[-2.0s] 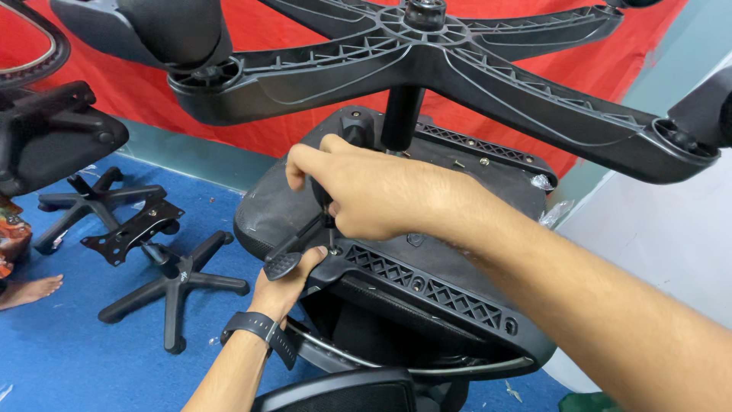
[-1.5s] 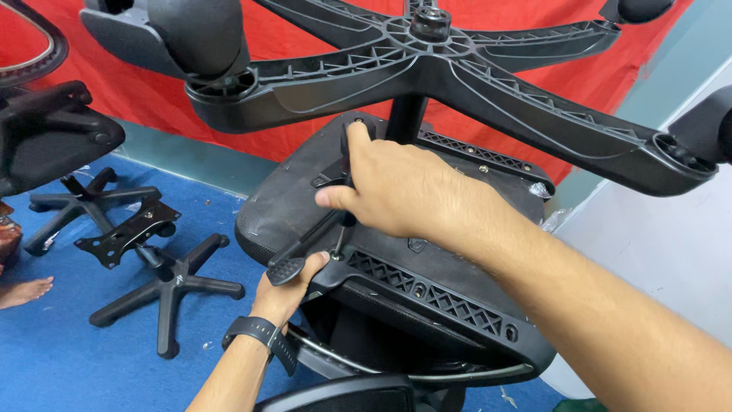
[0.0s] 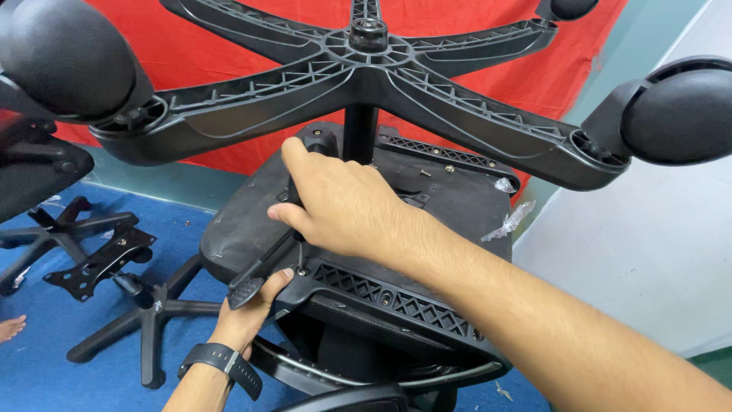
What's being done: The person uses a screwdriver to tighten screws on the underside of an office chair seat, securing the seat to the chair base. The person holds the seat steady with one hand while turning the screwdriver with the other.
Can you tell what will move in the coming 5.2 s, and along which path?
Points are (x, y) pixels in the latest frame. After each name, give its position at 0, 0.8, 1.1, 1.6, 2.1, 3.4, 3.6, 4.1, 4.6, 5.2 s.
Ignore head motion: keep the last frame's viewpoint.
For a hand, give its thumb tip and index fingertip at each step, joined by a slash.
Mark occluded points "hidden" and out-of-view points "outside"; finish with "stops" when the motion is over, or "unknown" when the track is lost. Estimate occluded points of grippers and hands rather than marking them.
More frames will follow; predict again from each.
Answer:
right hand: (274, 209)/(300, 170) (276, 197)/(312, 173) (284, 223)/(286, 201) (269, 208)/(286, 183) (280, 198)/(311, 178) (262, 213)/(277, 195) (296, 228)/(271, 226) (282, 215)/(283, 189) (281, 203)/(299, 183) (287, 207)/(305, 194)

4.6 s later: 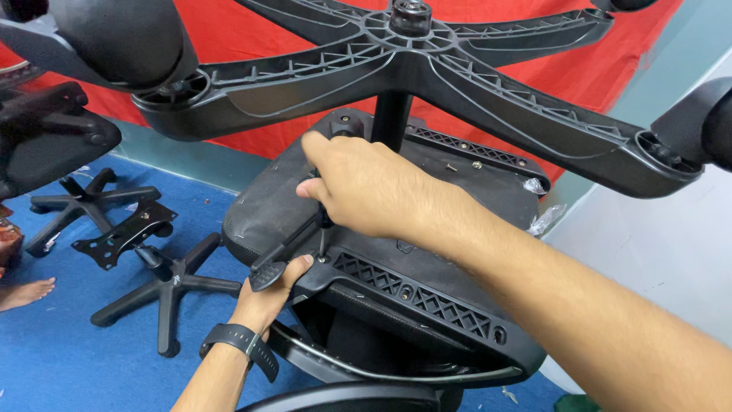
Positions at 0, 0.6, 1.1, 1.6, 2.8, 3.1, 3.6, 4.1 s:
black-handled screwdriver: (325, 212) (333, 214) (335, 211) (329, 208) (383, 229) (387, 243) (370, 240) (400, 249)
right hand: (309, 190)/(328, 170) (315, 194)/(334, 183) (315, 183)/(350, 153) (307, 201)/(294, 138) (382, 225)/(395, 205) (389, 254)/(402, 235) (373, 254)/(381, 232) (414, 261)/(413, 244)

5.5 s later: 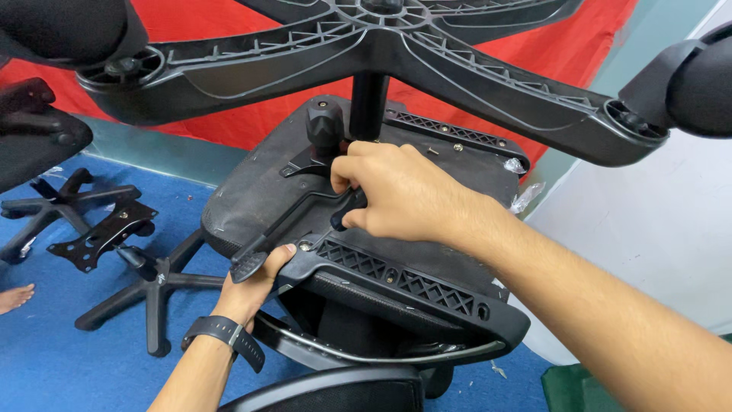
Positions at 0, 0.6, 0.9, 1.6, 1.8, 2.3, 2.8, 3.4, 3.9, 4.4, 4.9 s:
black-handled screwdriver: (347, 212) (325, 187) (325, 197) (305, 195) (304, 193) (330, 208) (412, 237) (437, 249) (395, 270) (351, 272) (328, 266)
black office chair with lattice armrests: (363, 158) (363, 158) (363, 158) (363, 158) (363, 158) (363, 158) (383, 163) (397, 164) (391, 165) (372, 167) (348, 164)
left hand: (293, 246)/(284, 237) (294, 246)/(287, 233) (294, 246)/(286, 232) (301, 247)/(292, 232) (298, 245)/(290, 232) (295, 244)/(288, 226) (276, 228)/(252, 238) (360, 246)/(268, 233) (334, 233)/(259, 215) (306, 208)/(253, 184) (321, 236)/(270, 210)
right hand: (348, 224)/(347, 194) (311, 179)/(330, 135) (310, 191)/(326, 152) (281, 181)/(305, 147) (283, 181)/(301, 141) (317, 204)/(334, 172) (407, 230)/(434, 201) (443, 264)/(470, 261) (401, 290)/(420, 281) (350, 295)/(369, 272) (322, 295)/(344, 264)

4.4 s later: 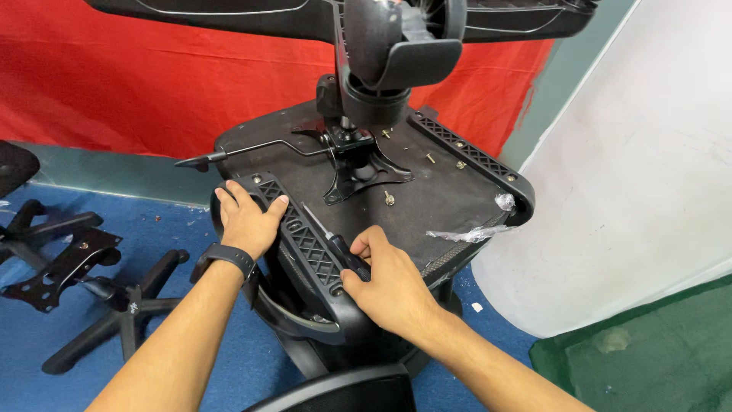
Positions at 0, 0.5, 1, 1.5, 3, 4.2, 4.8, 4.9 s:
black-handled screwdriver: (342, 250) (318, 248) (335, 239) (378, 228) (468, 226) (421, 270) (378, 280) (373, 280)
black office chair with lattice armrests: (350, 140) (321, 139) (316, 142) (328, 142) (348, 139) (394, 145) (417, 154) (419, 157)
left hand: (285, 200)/(225, 183) (305, 223)/(247, 205) (303, 232)/(236, 207) (296, 233)/(233, 194) (264, 208)/(239, 189) (300, 220)/(289, 208) (327, 268)/(316, 294) (324, 268)/(324, 305)
right hand: (345, 271)/(360, 247) (317, 277)/(334, 244) (345, 259)/(348, 232) (363, 252)/(367, 243) (468, 241)/(492, 231) (422, 288)/(448, 299) (376, 306)/(388, 312) (371, 302)/(382, 312)

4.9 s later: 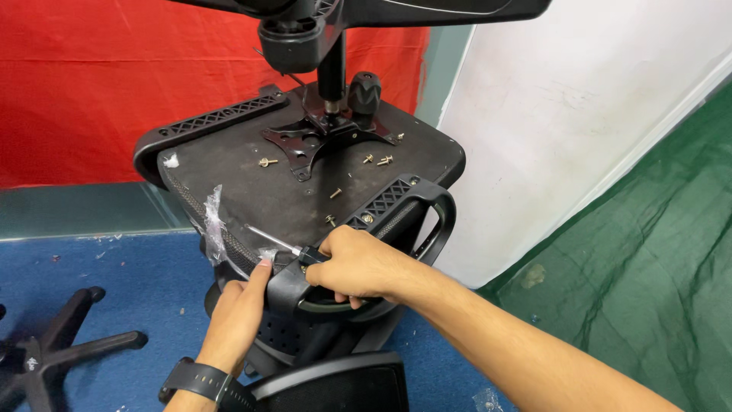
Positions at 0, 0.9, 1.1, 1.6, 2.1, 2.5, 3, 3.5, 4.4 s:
black-handled screwdriver: (313, 256) (325, 192) (307, 207) (298, 218) (279, 225) (274, 220) (285, 213) stops
left hand: (263, 261)/(270, 299) (267, 272)/(264, 311) (267, 273)/(264, 310) (269, 273)/(265, 310) (272, 273)/(264, 313) (277, 273)/(261, 313) (280, 273)/(247, 305) (269, 277)/(278, 264) (296, 325)/(289, 262)
right hand: (314, 276)/(327, 285) (318, 187)/(334, 152) (294, 203)/(310, 168) (296, 216)/(305, 181) (251, 219)/(281, 186) (272, 230)/(236, 209) (308, 212)/(278, 210) (276, 218)/(278, 202) (257, 220)/(259, 175)

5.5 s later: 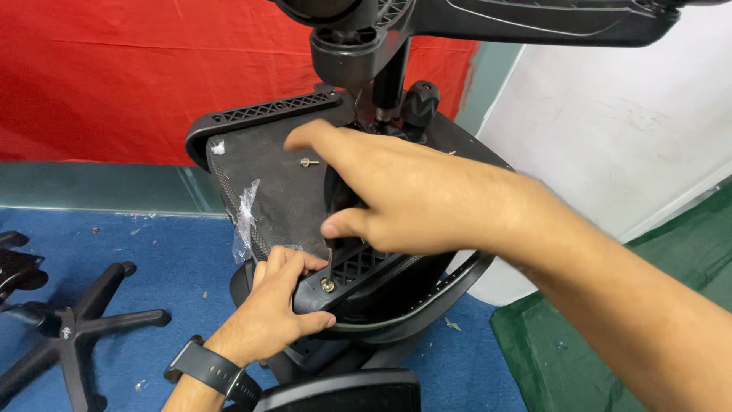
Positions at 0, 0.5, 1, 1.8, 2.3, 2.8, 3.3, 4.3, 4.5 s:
black-handled screwdriver: (335, 215) (346, 213) (343, 221) (330, 224) (321, 228) (337, 218) (308, 227) (269, 212) (265, 213)
left hand: (329, 325)/(326, 263) (327, 323)/(325, 264) (329, 323)/(328, 262) (329, 326)/(329, 264) (329, 324)/(329, 264) (327, 322)/(331, 266) (310, 322)/(318, 261) (279, 303)/(284, 245) (278, 302)/(283, 245)
right hand: (314, 230)/(286, 142) (326, 203)/(348, 154) (349, 238)/(333, 226) (330, 242)/(318, 231) (308, 232)/(321, 211) (321, 203)/(359, 179) (296, 233)/(302, 200) (231, 203)/(266, 175) (241, 208)/(250, 185)

